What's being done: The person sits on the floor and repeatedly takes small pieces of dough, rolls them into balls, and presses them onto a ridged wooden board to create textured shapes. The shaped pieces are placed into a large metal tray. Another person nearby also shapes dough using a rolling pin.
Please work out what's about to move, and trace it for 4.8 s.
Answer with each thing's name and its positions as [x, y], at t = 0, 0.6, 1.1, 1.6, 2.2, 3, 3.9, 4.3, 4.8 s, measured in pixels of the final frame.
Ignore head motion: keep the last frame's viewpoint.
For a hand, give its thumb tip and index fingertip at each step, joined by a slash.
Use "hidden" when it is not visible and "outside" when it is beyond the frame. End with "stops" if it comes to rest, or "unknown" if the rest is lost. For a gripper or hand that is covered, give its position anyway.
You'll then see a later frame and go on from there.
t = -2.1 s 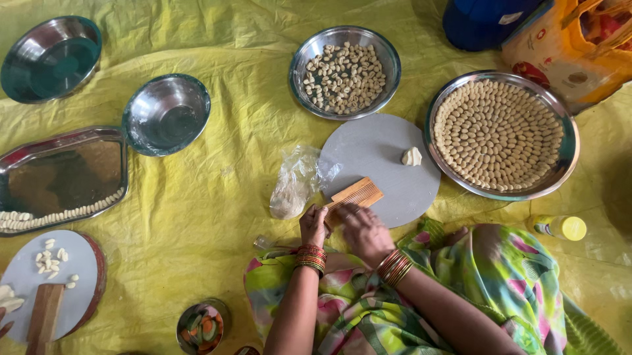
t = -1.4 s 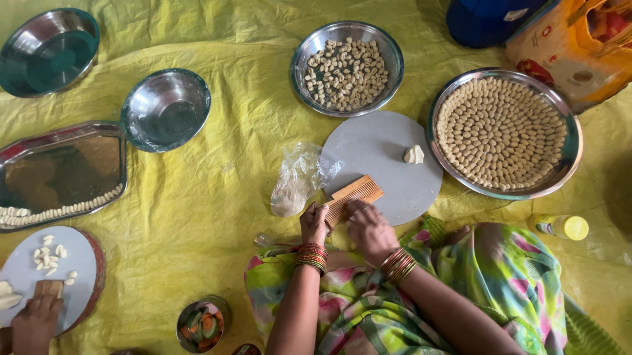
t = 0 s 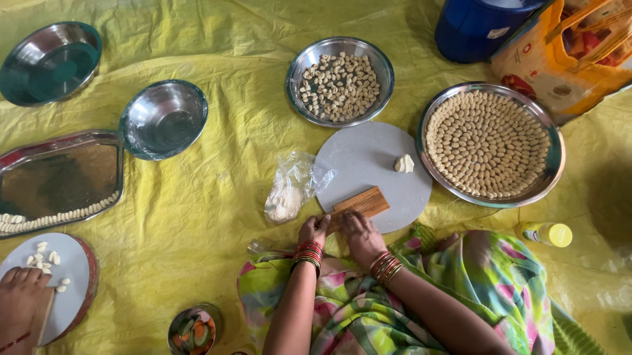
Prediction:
left hand: [329, 215]/[321, 224] [325, 214]/[324, 224] [323, 211]/[339, 209] [341, 218]/[354, 227] [345, 219]/[350, 232] [337, 227]/[342, 226] [338, 217]/[328, 225] [341, 220]/[331, 228] [341, 220]/[339, 225]
right hand: [353, 239]/[339, 220] [392, 212]/[384, 191] [338, 241]/[332, 224] [350, 239]/[342, 233] [357, 228]/[349, 220] [391, 201]/[385, 194] [401, 188]/[390, 192] [387, 200]/[384, 201] [388, 208]/[383, 207]

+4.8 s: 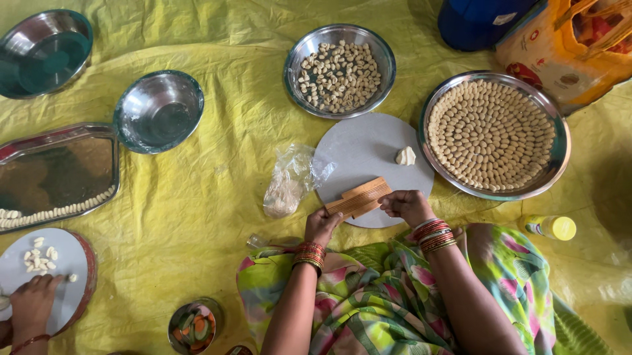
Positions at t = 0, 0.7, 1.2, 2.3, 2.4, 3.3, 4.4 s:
small dough piece: [380, 202] [357, 202] [362, 201] [378, 194] [379, 194] [382, 193] hidden
left hand: [340, 213]/[337, 218] [336, 210]/[328, 226] [336, 210]/[329, 226] [336, 210]/[327, 226] [336, 210]/[328, 226] [330, 210]/[328, 221] [330, 215]/[329, 207]
right hand: [387, 201]/[382, 201] [364, 204]/[362, 198] [363, 202]/[365, 195] [382, 195]/[380, 190] [383, 194]/[382, 189] [389, 188]/[387, 184] [381, 167]/[375, 157]

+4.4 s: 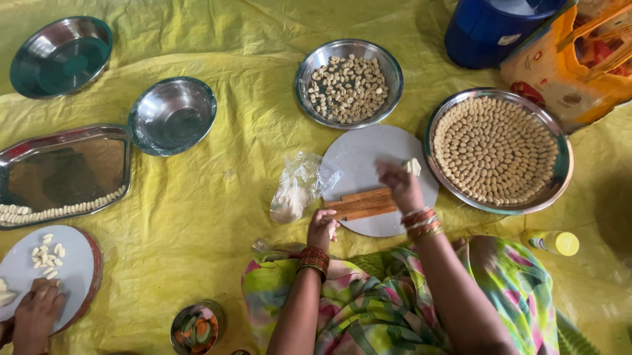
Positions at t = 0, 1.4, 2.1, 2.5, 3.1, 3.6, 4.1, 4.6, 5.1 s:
small dough piece: hidden hidden [398, 197] [399, 192] [395, 198] [393, 201] [392, 200] [362, 213] [361, 212]
left hand: [334, 221]/[333, 213] [348, 220]/[350, 211] [328, 213]/[332, 206] [324, 213]/[319, 216] [340, 216]/[333, 222] [342, 215]/[335, 219] [334, 211]/[328, 222] [342, 215]/[339, 230] [340, 215]/[336, 229]
right hand: [386, 175]/[380, 165] [349, 226]/[350, 219] [399, 197]/[396, 190] [397, 192]/[398, 188] [394, 196]/[391, 197] [396, 200]/[394, 201] [392, 200]/[395, 199] [365, 214]/[362, 209] [363, 213]/[365, 208]

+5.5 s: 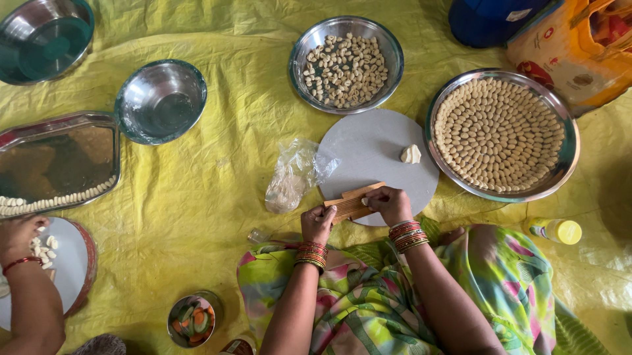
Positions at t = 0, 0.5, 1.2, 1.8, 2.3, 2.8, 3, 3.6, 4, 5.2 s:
small dough piece: hidden hidden hidden hidden hidden hidden hidden [390, 189] [393, 191] [359, 208]
palm-sized dough lump: hidden hidden hidden [329, 220] [344, 229] [346, 230] [344, 234] hidden hidden hidden
left hand: [334, 206]/[332, 219] [333, 206]/[333, 216] [329, 205]/[327, 218] [329, 205]/[320, 193] [343, 211]/[339, 192] [347, 215]/[351, 204] [349, 220]/[352, 207] [311, 202]/[316, 202] [324, 204]/[323, 213] [335, 209]/[326, 225]
right hand: [369, 202]/[368, 196] [379, 198]/[378, 194] [373, 199]/[378, 192] [371, 193]/[367, 182] [348, 226]/[344, 217] [356, 219]/[350, 214] [364, 208]/[360, 202] [395, 190]/[393, 188] [396, 185]/[391, 194] [359, 207]/[361, 201]

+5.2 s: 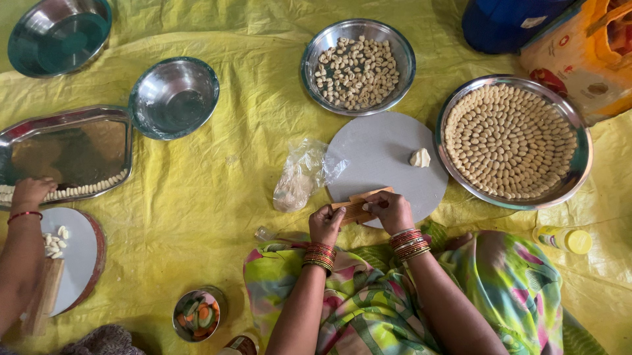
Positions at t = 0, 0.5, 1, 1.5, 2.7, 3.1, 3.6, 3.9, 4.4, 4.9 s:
small dough piece: [366, 207] [374, 204] [382, 202] [384, 201] [363, 205] [363, 206] [375, 203] [382, 201] [378, 203] [389, 176]
left hand: [343, 207]/[333, 223] [343, 207]/[334, 221] [342, 206]/[335, 220] [342, 206]/[333, 220] [343, 207]/[333, 220] [342, 207]/[333, 221] [342, 206]/[333, 220] [342, 206]/[336, 219] [342, 205]/[334, 220] [334, 207]/[323, 207]
right hand: [367, 206]/[369, 200] [377, 203]/[379, 197] [385, 201]/[386, 195] [385, 200]/[387, 196] [366, 205]/[365, 199] [364, 207]/[368, 203] [380, 203]/[381, 199] [386, 201]/[387, 198] [380, 203]/[387, 193] [406, 184]/[399, 167]

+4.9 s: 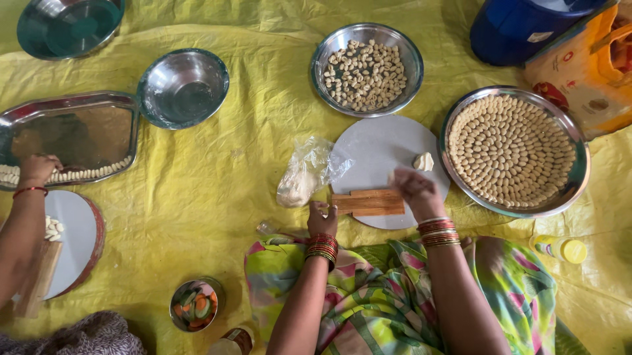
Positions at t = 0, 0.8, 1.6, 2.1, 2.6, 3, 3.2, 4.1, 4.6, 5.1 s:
small dough piece: hidden hidden hidden [391, 192] [409, 185] [411, 188] [400, 191] [361, 208] [366, 208] [375, 206]
left hand: [335, 207]/[324, 206] [341, 204]/[349, 195] [353, 207]/[358, 202] [348, 210]/[347, 193] [320, 198]/[320, 206] [339, 202]/[333, 210] [342, 202]/[333, 210] [345, 207]/[333, 218] stops
right hand: [409, 187]/[403, 170] [354, 228]/[348, 212] [359, 218]/[355, 209] [392, 195]/[394, 185] [412, 187]/[410, 185] [413, 186]/[406, 188] [405, 190]/[400, 192] [363, 209]/[360, 205] [367, 209]/[369, 204] [379, 207]/[378, 202]

